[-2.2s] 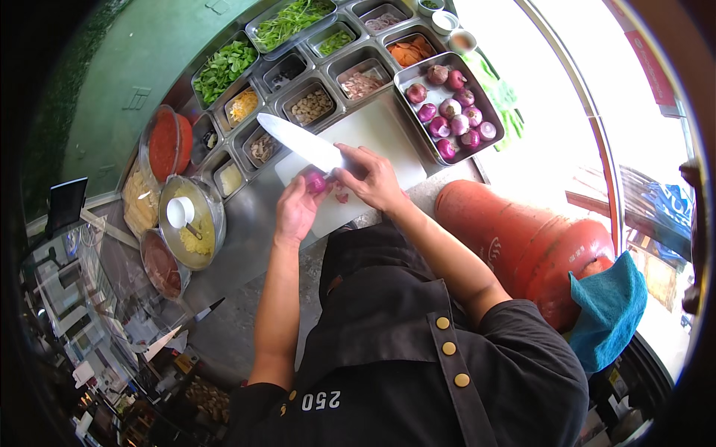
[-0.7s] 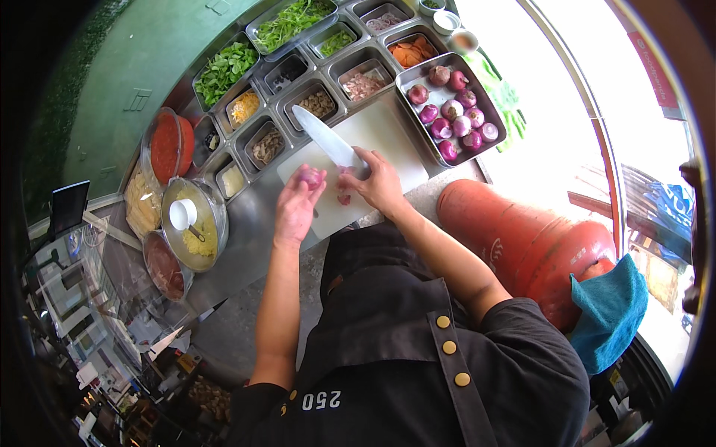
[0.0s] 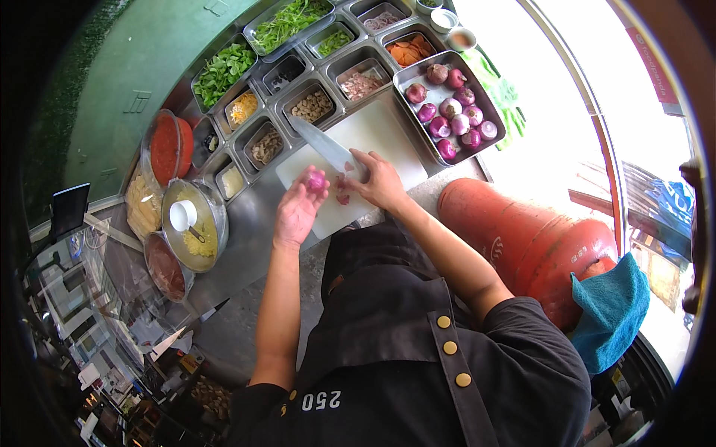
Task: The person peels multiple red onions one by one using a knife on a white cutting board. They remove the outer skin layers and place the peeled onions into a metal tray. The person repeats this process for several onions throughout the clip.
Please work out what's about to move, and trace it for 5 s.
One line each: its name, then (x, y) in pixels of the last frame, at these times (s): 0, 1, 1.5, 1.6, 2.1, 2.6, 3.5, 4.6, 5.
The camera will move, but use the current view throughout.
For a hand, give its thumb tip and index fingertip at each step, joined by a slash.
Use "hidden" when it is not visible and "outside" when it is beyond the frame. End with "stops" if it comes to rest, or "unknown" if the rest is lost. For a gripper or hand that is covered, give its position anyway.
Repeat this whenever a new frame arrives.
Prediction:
chef's knife with red handle: (333, 152) (345, 143) (312, 145) (307, 145) (306, 151) (309, 143) (313, 143) (312, 157) (323, 141)
left hand: (300, 184)/(312, 167) (312, 195)/(311, 168) (307, 194)/(304, 160) (309, 193)/(305, 161) (313, 191)/(310, 162) (313, 191)/(308, 158) (317, 189)/(302, 162) (322, 185)/(314, 159) (325, 186)/(311, 159)
right hand: (347, 174)/(352, 153) (359, 165)/(364, 146) (335, 175)/(335, 145) (333, 177)/(333, 146) (335, 181)/(334, 149) (336, 172)/(338, 142) (336, 172)/(339, 142) (340, 181)/(336, 149) (345, 168)/(348, 138)

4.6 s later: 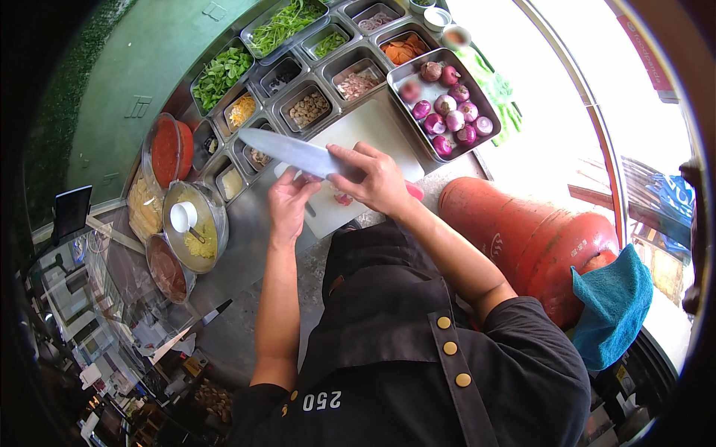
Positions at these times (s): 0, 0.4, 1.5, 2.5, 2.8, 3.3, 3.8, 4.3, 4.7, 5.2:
chef's knife with red handle: (308, 156) (318, 140) (306, 153) (306, 160) (313, 144) (308, 154) (312, 151) (311, 151) (307, 156) (315, 149)
right hand: (336, 179)/(331, 148) (341, 167)/(343, 137) (333, 178)/(334, 148) (335, 179)/(331, 149) (339, 167)/(339, 136) (340, 177)/(335, 145) (340, 179)/(341, 145) (339, 179)/(340, 145) (340, 183)/(339, 149) (342, 178)/(344, 143)

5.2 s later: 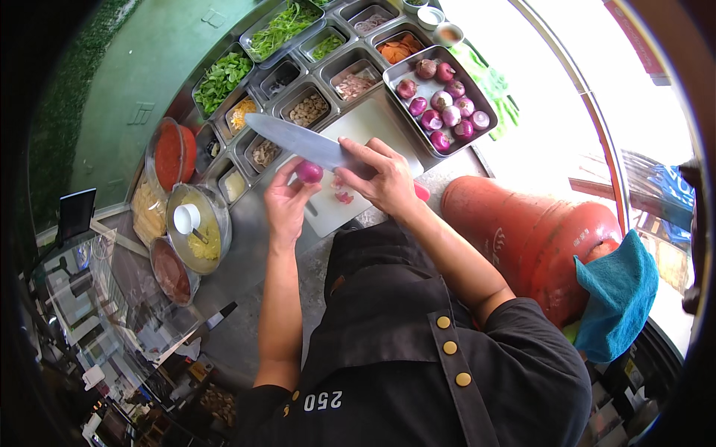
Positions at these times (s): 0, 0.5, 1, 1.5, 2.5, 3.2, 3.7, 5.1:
chef's knife with red handle: (313, 146) (306, 165) (306, 163) (308, 148) (310, 145) (307, 154) (314, 147) (312, 152)
left hand: (319, 183)/(303, 155) (320, 181)/(304, 155) (320, 181)/(303, 158) (322, 182)/(300, 154) (324, 182)/(296, 162) (322, 182)/(297, 167) (322, 185)/(302, 167) (326, 192)/(303, 176)
right hand: (340, 174)/(342, 140) (336, 186)/(333, 153) (335, 185)/(332, 153) (337, 177)/(339, 143) (337, 176)/(340, 142) (337, 181)/(336, 147) (342, 174)/(343, 140) (331, 170)/(338, 154)

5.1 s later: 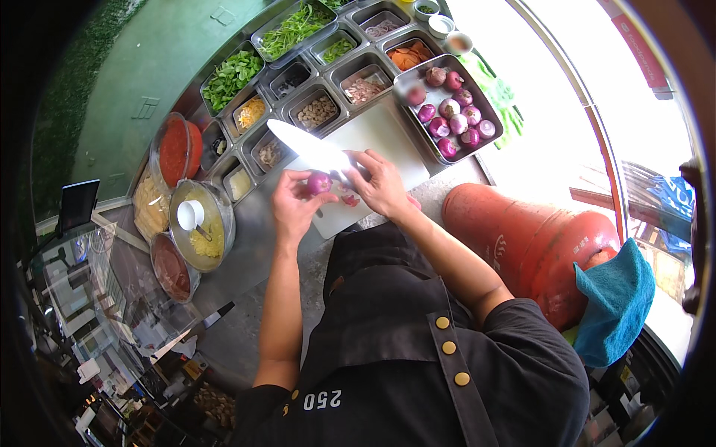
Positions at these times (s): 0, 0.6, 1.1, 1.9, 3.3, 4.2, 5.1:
chef's knife with red handle: (322, 153) (325, 153) (323, 148) (357, 157) (391, 199) (388, 171) (365, 177)
small peeled red onion: (318, 182) (315, 181) (319, 178) (338, 158) (459, 139) stops
pile of onion peels: (349, 198) (349, 198) (349, 198) (349, 198) (353, 184) (354, 183) (348, 189)
left hand: (334, 193)/(311, 176) (327, 193)/(307, 174) (330, 193)/(314, 166) (352, 169)/(335, 149) (374, 192)/(377, 175) (353, 188)/(351, 181) (348, 204)/(330, 175)
right hand: (341, 172)/(347, 156) (340, 173)/(351, 167) (331, 177)/(349, 156) (370, 171)/(377, 164) (389, 188)/(380, 188) (404, 196)/(393, 182) (395, 196)/(384, 175)

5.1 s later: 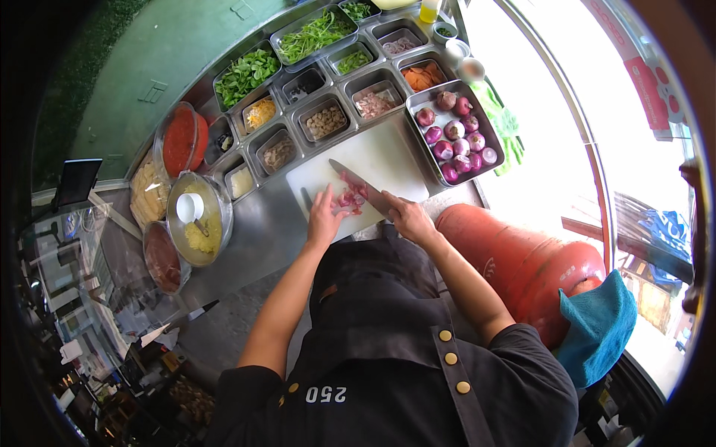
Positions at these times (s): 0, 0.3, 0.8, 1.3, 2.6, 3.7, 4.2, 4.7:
chef's knife with red handle: (366, 190) (361, 202) (356, 207) (351, 210) (421, 357) (428, 349) (438, 301) (443, 262)
pile of onion peels: (349, 200) (345, 204) (341, 205) (338, 210) hidden hidden hidden hidden
left hand: (346, 214)/(332, 184) (345, 215)/(335, 180) (343, 209)/(343, 177) (329, 197)/(332, 179) (448, 348)/(458, 337) (370, 314)/(367, 301) (431, 119)/(436, 109) (452, 115)/(456, 94)
right hand: (393, 212)/(385, 191) (380, 228)/(378, 206) (366, 239)/(371, 219) (354, 239)/(364, 220) (420, 356)/(430, 352) (419, 364)/(421, 359) (433, 325)/(437, 323) (447, 294)/(453, 288)

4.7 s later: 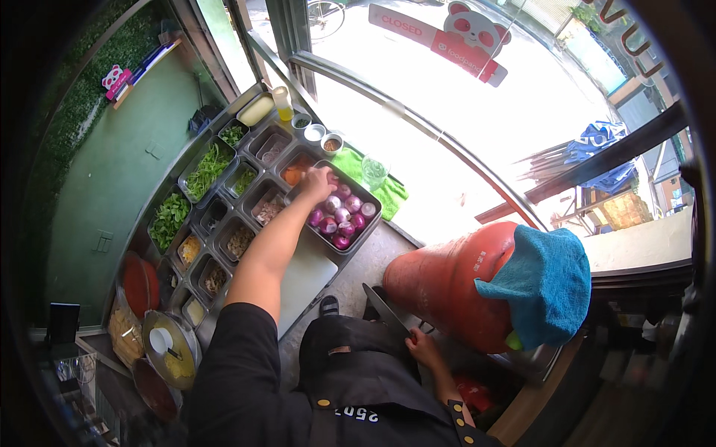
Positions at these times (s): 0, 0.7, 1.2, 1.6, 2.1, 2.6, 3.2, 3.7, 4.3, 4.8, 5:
chef's knife with red handle: (388, 314) (331, 289) (294, 290) (292, 291) (288, 287) (291, 290) (285, 283) (280, 273) (269, 271) stops
red onion with skin: (332, 180) (276, 292) (280, 294) (281, 294) (282, 294) (282, 295) (263, 285) (263, 296) stops
left hand: (335, 190)/(331, 171) (289, 295)/(276, 283) (290, 296)/(280, 286) (290, 297)/(280, 287) (291, 298)/(281, 288) (291, 299)/(281, 289) (258, 285)/(259, 275) (253, 294)/(266, 287) (255, 296)/(269, 291) (259, 296)/(269, 291) (263, 296)/(266, 290)
right hand: (406, 338)/(410, 331) (356, 316)/(363, 312) (316, 315)/(322, 311) (313, 316)/(320, 313) (310, 315)/(317, 312) (311, 315)/(316, 311) (308, 310)/(311, 305) (287, 298)/(294, 282) (274, 296)/(286, 272) (273, 293)/(286, 276) (272, 292)/(285, 280)

